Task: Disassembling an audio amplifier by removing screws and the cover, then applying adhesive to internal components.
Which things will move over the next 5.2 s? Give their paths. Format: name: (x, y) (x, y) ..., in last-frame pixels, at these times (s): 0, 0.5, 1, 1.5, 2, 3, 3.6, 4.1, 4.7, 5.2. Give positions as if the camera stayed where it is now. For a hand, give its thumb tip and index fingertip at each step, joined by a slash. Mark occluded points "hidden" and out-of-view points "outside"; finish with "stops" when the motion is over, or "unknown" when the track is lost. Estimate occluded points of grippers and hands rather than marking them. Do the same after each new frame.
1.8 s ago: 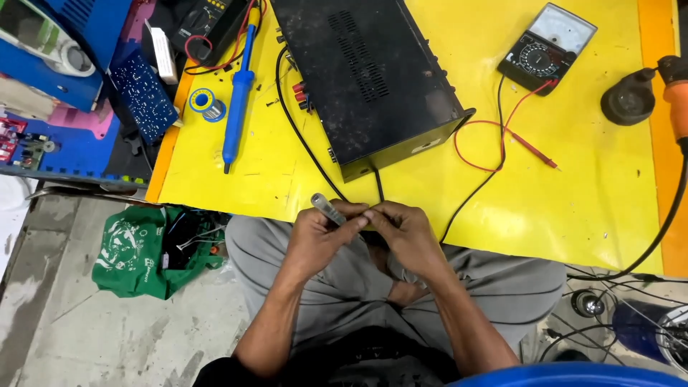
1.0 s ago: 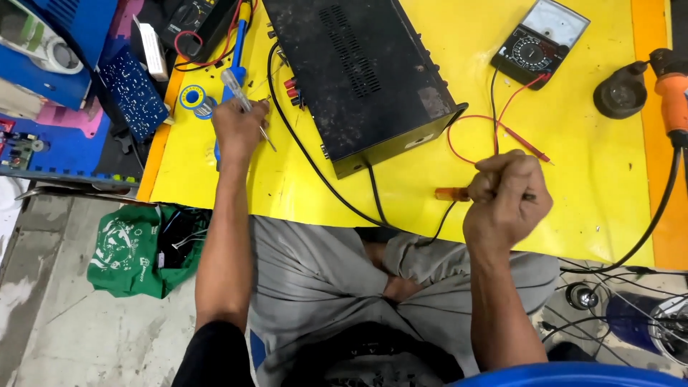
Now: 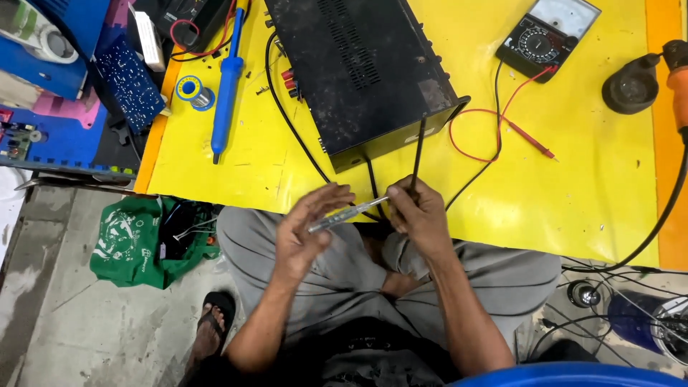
clear-handled tester screwdriver: (346, 214) (327, 184) (329, 188) (333, 188) (336, 188) (333, 184) (335, 182) stops
red-handled screwdriver: (415, 177) (408, 188) (384, 218) (382, 218) (381, 220) (384, 231) (385, 220) (387, 220) (394, 233) (396, 231)
left hand: (334, 236)/(335, 185) (328, 191)/(333, 177) (327, 200)/(331, 185) (331, 200)/(332, 184) (334, 200)/(333, 184) (329, 193)/(332, 182) (327, 192)/(332, 183) (329, 188)/(334, 179) (328, 190)/(334, 181) (327, 184)/(336, 178)
right hand: (394, 187)/(390, 195) (411, 209)/(406, 200) (392, 242)/(389, 217) (390, 241)/(386, 219) (385, 243)/(383, 220) (385, 239)/(380, 229) (388, 229)/(385, 217) (399, 232)/(383, 226) (387, 216)/(381, 232) (388, 207)/(373, 223)

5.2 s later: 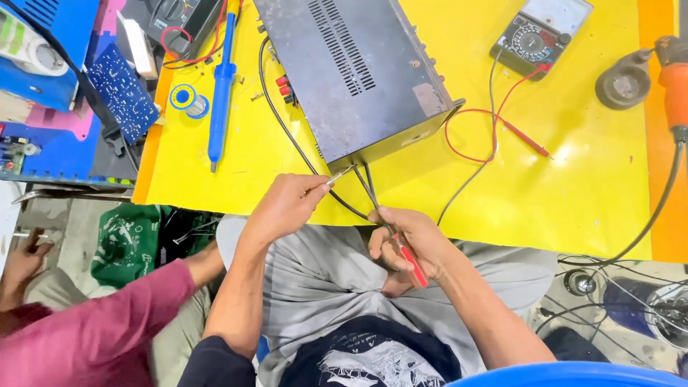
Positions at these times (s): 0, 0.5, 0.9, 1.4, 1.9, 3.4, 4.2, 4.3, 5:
clear-handled tester screwdriver: (332, 181) (330, 179) (330, 179) (332, 178) (332, 179) (336, 181) (335, 181) (335, 182) (309, 194)
red-handled screwdriver: (393, 231) (384, 237) (386, 227) (397, 228) (390, 233) (396, 233) (400, 241) (392, 238) (338, 222)
right hand: (385, 207)/(371, 223) (375, 209)/(363, 219) (380, 203)/(370, 212) (376, 199)/(382, 210) (367, 205)/(380, 209) (369, 180)/(373, 193) (358, 182)/(368, 184) (358, 167)/(366, 177) (361, 175)/(362, 181)

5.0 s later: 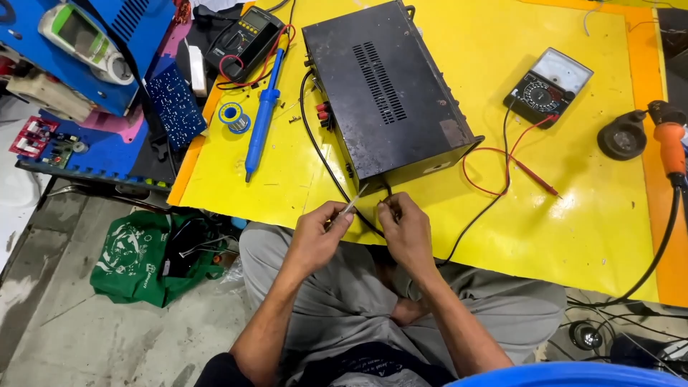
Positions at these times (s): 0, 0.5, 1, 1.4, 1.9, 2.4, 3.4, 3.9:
clear-handled tester screwdriver: (346, 210) (280, 168) (284, 151) (407, 195) (539, 141) (521, 130) stops
red-handled screwdriver: (362, 241) (328, 222) (411, 262) (472, 243) (535, 188) (521, 182) stops
left hand: (348, 217)/(353, 211) (282, 165)/(283, 155) (289, 159)/(282, 144) (408, 217)/(409, 177) (383, 196)/(359, 171) (363, 178)/(348, 180) (359, 159)/(346, 174) (346, 156)/(346, 155)
right hand: (384, 204)/(384, 210) (288, 146)/(293, 154) (406, 198)/(386, 202) (457, 196)/(445, 168) (574, 98)/(556, 120) (517, 99)/(528, 85) (468, 118)/(454, 103) (471, 123)/(458, 109)

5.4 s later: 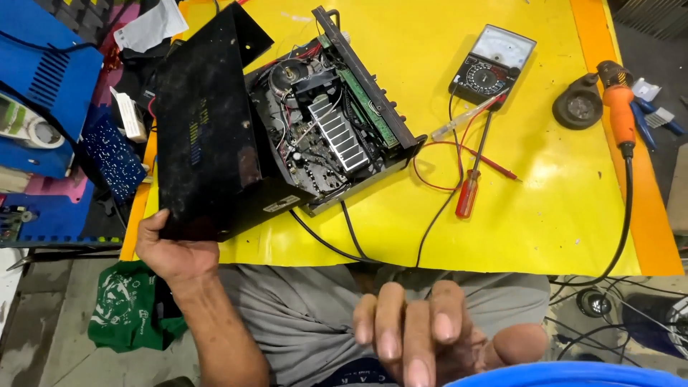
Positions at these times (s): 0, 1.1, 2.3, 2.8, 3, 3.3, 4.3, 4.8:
black vented amplifier cover: (210, 134) (172, 131) hidden hidden hidden outside outside hidden
left hand: (163, 216)/(168, 191) (134, 253)/(132, 209) outside/(461, 383) (453, 375)/(449, 366) (457, 377)/(453, 365) (461, 378)/(455, 365) (437, 367)/(431, 357) (313, 271)/(325, 267)
right hand: (541, 329)/(445, 342) (482, 364)/(453, 367) unknown

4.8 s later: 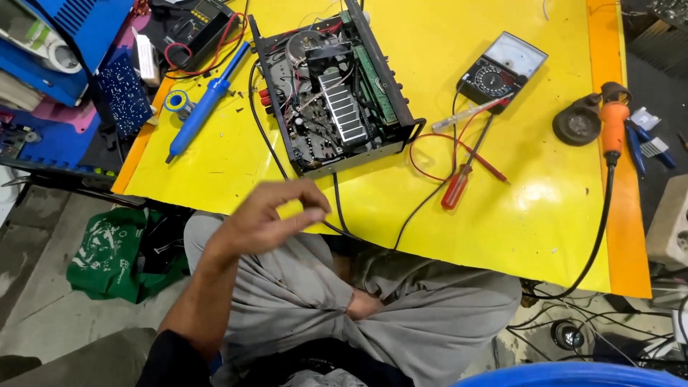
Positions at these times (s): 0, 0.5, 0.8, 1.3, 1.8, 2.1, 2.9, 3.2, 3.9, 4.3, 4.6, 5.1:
black amplifier chassis: (331, 97) (331, 97) (331, 97) (331, 97) (347, 100) (345, 99) (341, 94) (341, 90) (334, 82) (319, 54) stops
black cooling fan with green label: (328, 55) (335, 61) (347, 63) (347, 65) (346, 72) (345, 76) (344, 81) (338, 80) (332, 55) (324, 43) (318, 35) (331, 40)
left hand: (319, 217)/(330, 216) (312, 62)/(308, 48) (315, 59)/(312, 33) (308, 50)/(307, 38) (312, 56)/(310, 44) (310, 60)/(308, 44) (311, 63)/(309, 46) (306, 61)/(300, 51) (293, 37)/(292, 23) (275, 17)/(281, 16) (266, 13)/(279, 8) (282, 18)/(295, 14)

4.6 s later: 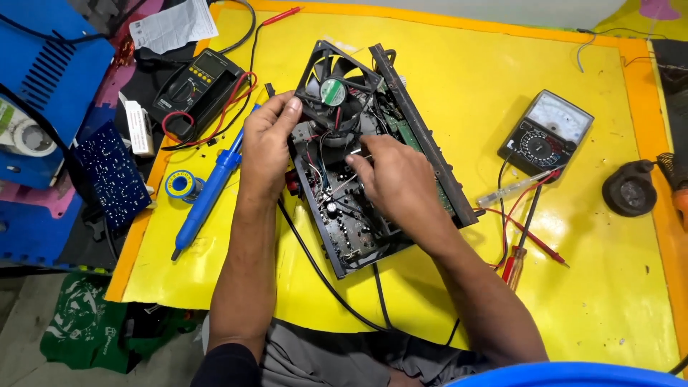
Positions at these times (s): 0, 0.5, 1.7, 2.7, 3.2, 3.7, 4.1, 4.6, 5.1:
black cooling fan with green label: (334, 89) (352, 95) (344, 113) (342, 131) (336, 129) (334, 115) (349, 111) (347, 112) (325, 94)
left hand: (293, 105)/(307, 95) (314, 111)/(329, 103) (314, 112)/(330, 114) (317, 123)/(329, 118) (306, 123)/(322, 120) (304, 113)/(318, 110) (327, 114)/(325, 101) (325, 114)/(320, 100) (298, 105)/(298, 92)
right hand: (355, 161)/(363, 144) (368, 145)/(369, 145) (360, 185)/(356, 189) (382, 148)/(374, 147) (393, 157)/(381, 151) (444, 147)/(443, 169) (620, 114)/(590, 171) (450, 163)/(436, 160) (381, 139)/(388, 152)

